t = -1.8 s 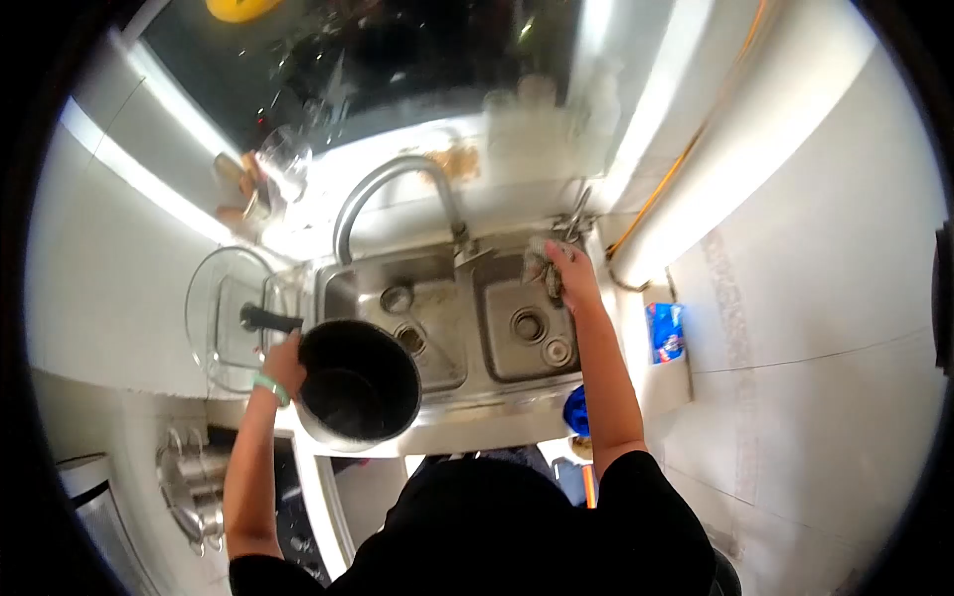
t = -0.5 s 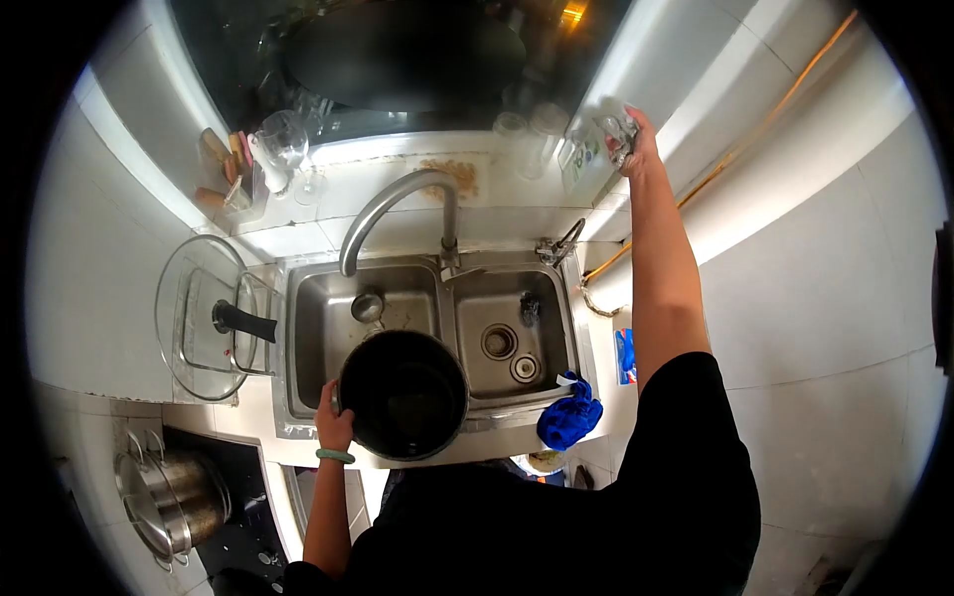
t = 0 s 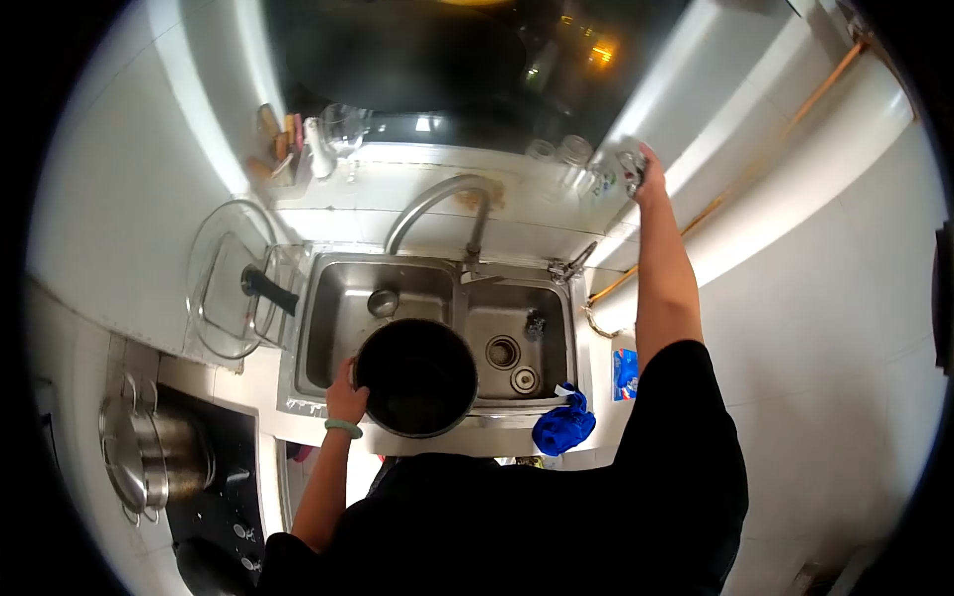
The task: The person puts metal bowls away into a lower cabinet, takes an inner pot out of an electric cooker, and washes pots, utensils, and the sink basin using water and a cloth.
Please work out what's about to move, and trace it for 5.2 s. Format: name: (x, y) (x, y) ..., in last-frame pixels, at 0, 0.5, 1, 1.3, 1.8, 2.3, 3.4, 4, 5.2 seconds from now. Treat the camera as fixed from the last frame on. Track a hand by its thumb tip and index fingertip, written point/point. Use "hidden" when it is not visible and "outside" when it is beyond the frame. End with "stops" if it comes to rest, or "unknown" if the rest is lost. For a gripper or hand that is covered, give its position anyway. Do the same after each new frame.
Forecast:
black-lined inner pot: (416, 378) (420, 378) (430, 386) (427, 390) (423, 394) (382, 379) (374, 372) (384, 373) (391, 367)
gray dishcloth: (630, 168) (435, 345) (422, 381) (427, 389) (394, 391) (362, 392) (370, 410) (399, 378) hidden
left hand: (362, 390)/(352, 358) (386, 408)/(370, 381) (389, 416)/(371, 372) (388, 414)/(371, 369) (376, 410)/(365, 363) (337, 407)/(323, 357) (333, 400)/(323, 353) (340, 390)/(348, 343) (350, 385)/(349, 336)
right hand: (643, 142)/(634, 149) (450, 335)/(437, 324) (420, 390)/(425, 382) (426, 399)/(427, 394) (410, 383)/(412, 368) (370, 416)/(371, 407) (374, 423)/(365, 402) (390, 398)/(384, 381) (353, 406)/(346, 388)

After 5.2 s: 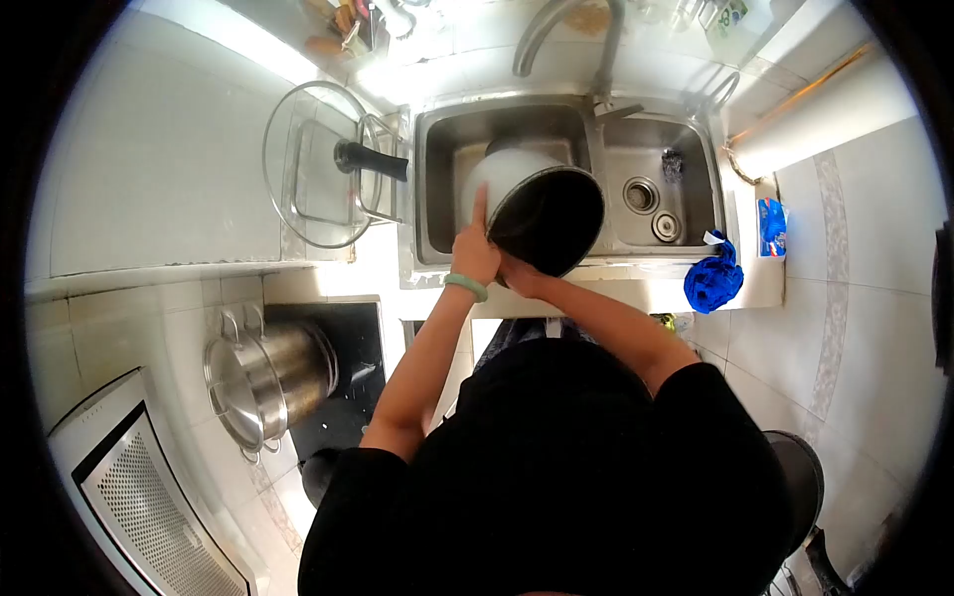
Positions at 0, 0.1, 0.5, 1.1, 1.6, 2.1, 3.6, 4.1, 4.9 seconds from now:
black-lined inner pot: (535, 213) (533, 219) (555, 213) (545, 219) (543, 220) (553, 223) (560, 217) (648, 223) (657, 193)
gray dishcloth: hidden hidden (544, 240) hidden hidden (545, 215) (566, 156) (624, 257) (649, 228)
left hand: (486, 242)/(479, 185) (481, 239)/(479, 181) (499, 235)/(497, 183) (484, 234)/(486, 174) (486, 242)/(483, 180) (497, 250)/(488, 188) (514, 256)/(487, 203) (587, 234)/(582, 173) (615, 196)/(611, 202)
right hand: (489, 267)/(478, 249) (536, 268)/(525, 247) (544, 260)/(537, 237) (549, 234)/(540, 214) (480, 225)/(466, 221) (541, 210)/(553, 199) (575, 145)/(566, 140) (618, 269)/(608, 255) (648, 237)/(651, 224)

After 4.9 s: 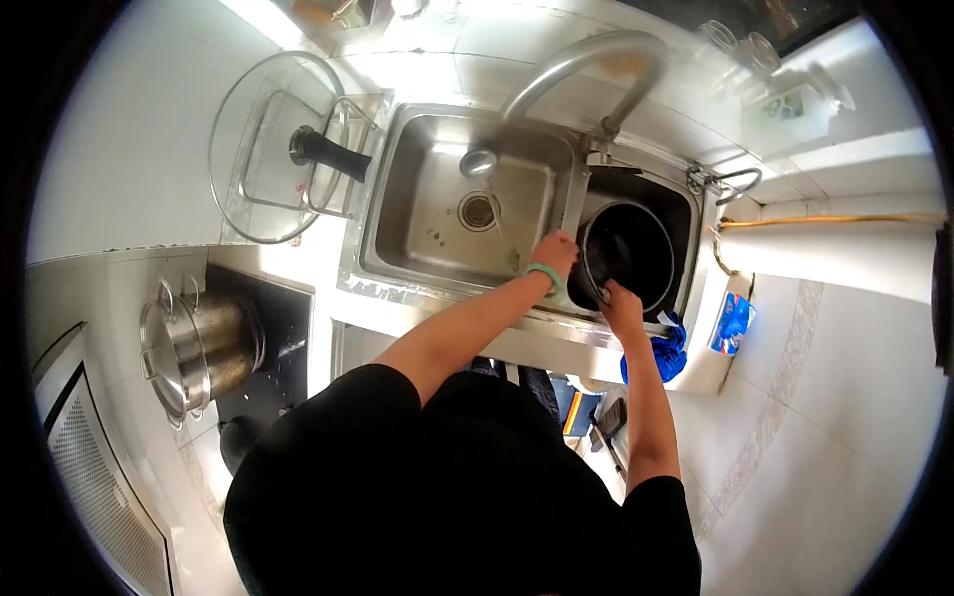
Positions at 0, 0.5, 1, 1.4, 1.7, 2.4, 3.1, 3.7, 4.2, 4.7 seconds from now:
gray dishcloth: (605, 294) (609, 289) (507, 236) (501, 195) (502, 193) (500, 201) (485, 203) (509, 201) (536, 208) (587, 273)
steel ladle: (487, 189) (485, 186) (483, 196) (456, 202) (436, 215) (461, 224) (457, 238) (464, 252) (508, 241) (595, 247)
left hand: (580, 254)/(574, 256) (507, 241)/(500, 243) (480, 238)/(474, 228) (445, 261)/(446, 245) (424, 271)/(439, 259) (447, 264)/(452, 275) (435, 285)/(438, 292) (411, 306)/(409, 314) (466, 298)/(467, 294) (558, 314)/(555, 291)
right hand: (601, 302)/(608, 290) (597, 286)/(607, 284) (511, 244)/(509, 225) (516, 205)/(500, 189) (493, 184)/(511, 172) (512, 194)/(502, 194) (484, 196)/(512, 192) (508, 190)/(497, 196) (536, 213)/(522, 207) (586, 278)/(579, 267)

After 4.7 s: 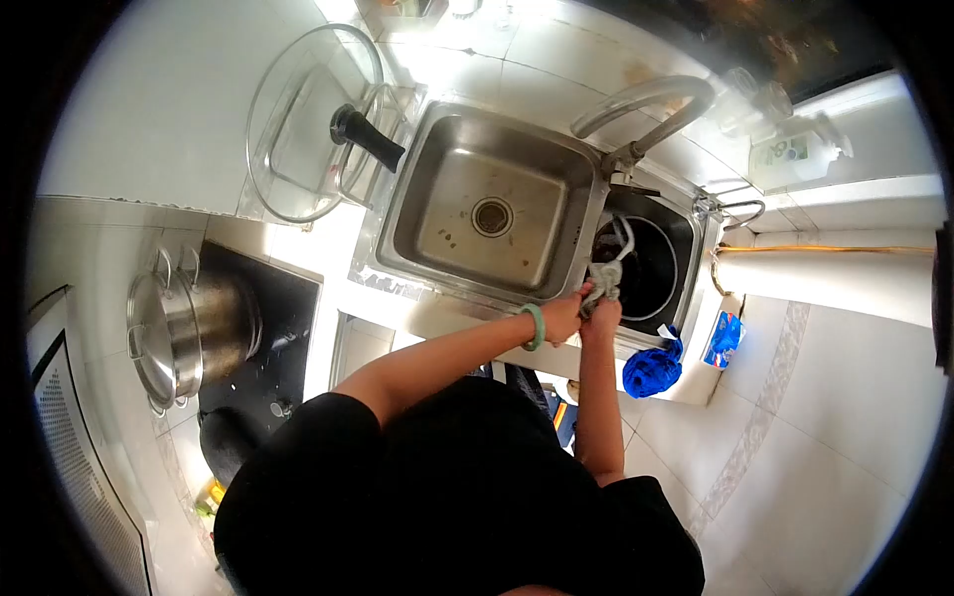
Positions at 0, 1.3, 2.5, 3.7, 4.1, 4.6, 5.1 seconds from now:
gray dishcloth: (602, 283) (553, 256) (414, 251) (403, 245) (413, 252) (415, 270) (410, 268)
sink strainer basket: (492, 218) (492, 218) (492, 218) (489, 213) (497, 217) (528, 240) (589, 412)
left hand: (580, 319)/(574, 298) (562, 266)/(562, 251) (411, 266)/(416, 250) (403, 257)/(408, 241) (411, 262)/(418, 249) (413, 263)/(421, 255) (407, 259)/(414, 249)
right hand: (601, 288)/(596, 277) (543, 277)/(555, 255) (515, 178)/(519, 171) (489, 228)/(495, 220) (494, 237)/(502, 227) (513, 254)/(550, 231) (572, 413)/(604, 423)

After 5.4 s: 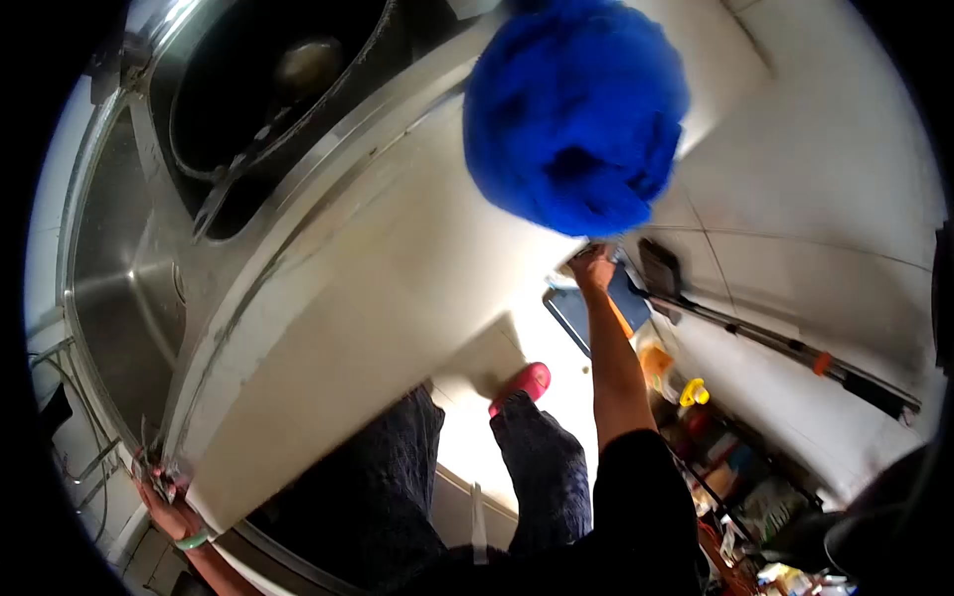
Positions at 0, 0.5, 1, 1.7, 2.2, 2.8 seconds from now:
gray dishcloth: (158, 474) (157, 476) (153, 457) (135, 467) (98, 390) (117, 323)
sink strainer basket: (584, 253) (584, 275) (576, 412) (171, 290) (165, 309) (158, 337)
left hand: (141, 476)/(137, 452) (142, 478)/(139, 461) (144, 462)/(142, 444) (140, 478)/(132, 460) (94, 393)/(106, 383) outside
right hand: (571, 255)/(597, 246) (573, 249)/(603, 232) (503, 458)/(686, 359) (182, 314)/(162, 266) (87, 392)/(108, 391) (105, 322)/(112, 336)

